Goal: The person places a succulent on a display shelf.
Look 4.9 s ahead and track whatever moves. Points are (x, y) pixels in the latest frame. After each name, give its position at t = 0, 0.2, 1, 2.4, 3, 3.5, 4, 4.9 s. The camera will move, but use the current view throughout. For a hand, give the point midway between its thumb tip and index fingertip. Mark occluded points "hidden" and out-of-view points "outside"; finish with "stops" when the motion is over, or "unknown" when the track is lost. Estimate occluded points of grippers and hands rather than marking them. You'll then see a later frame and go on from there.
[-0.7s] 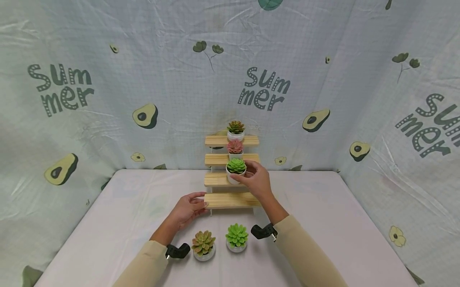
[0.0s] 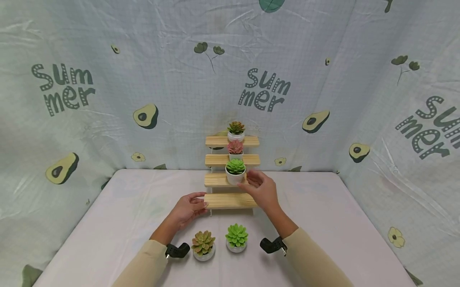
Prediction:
bright green succulent in low white pot: (236, 238) (236, 238) (236, 238) (237, 238) (236, 234) (237, 223) (236, 212) (227, 200)
right hand: (239, 177) (240, 183) (237, 218) (231, 237) (230, 235) (231, 224) (231, 213) (223, 201)

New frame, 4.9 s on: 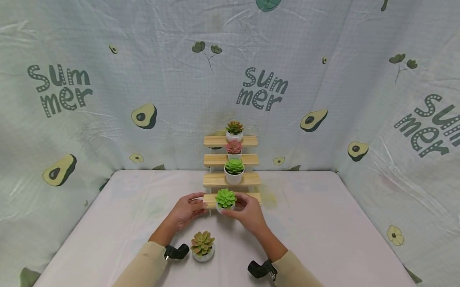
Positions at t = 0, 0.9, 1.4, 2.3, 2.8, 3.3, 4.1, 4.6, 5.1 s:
bright green succulent in low white pot: (226, 201) (220, 195) stops
right hand: (222, 202) (218, 196) (217, 195) (223, 201) (217, 223) (204, 243) (199, 246) stops

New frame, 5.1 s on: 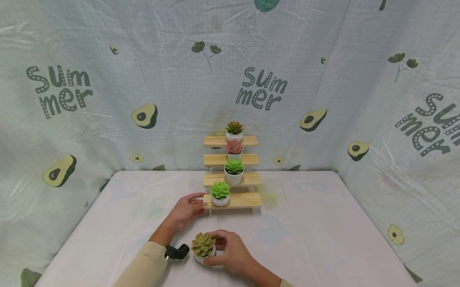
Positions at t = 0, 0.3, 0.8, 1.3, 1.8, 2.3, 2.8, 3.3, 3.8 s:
olive-brown succulent in low white pot: (204, 247) (205, 246) (213, 238) (227, 225) (244, 206) (249, 200) (252, 194) stops
right hand: (201, 247) (203, 245) (209, 238) (223, 225) (240, 208) (246, 201) (250, 196) stops

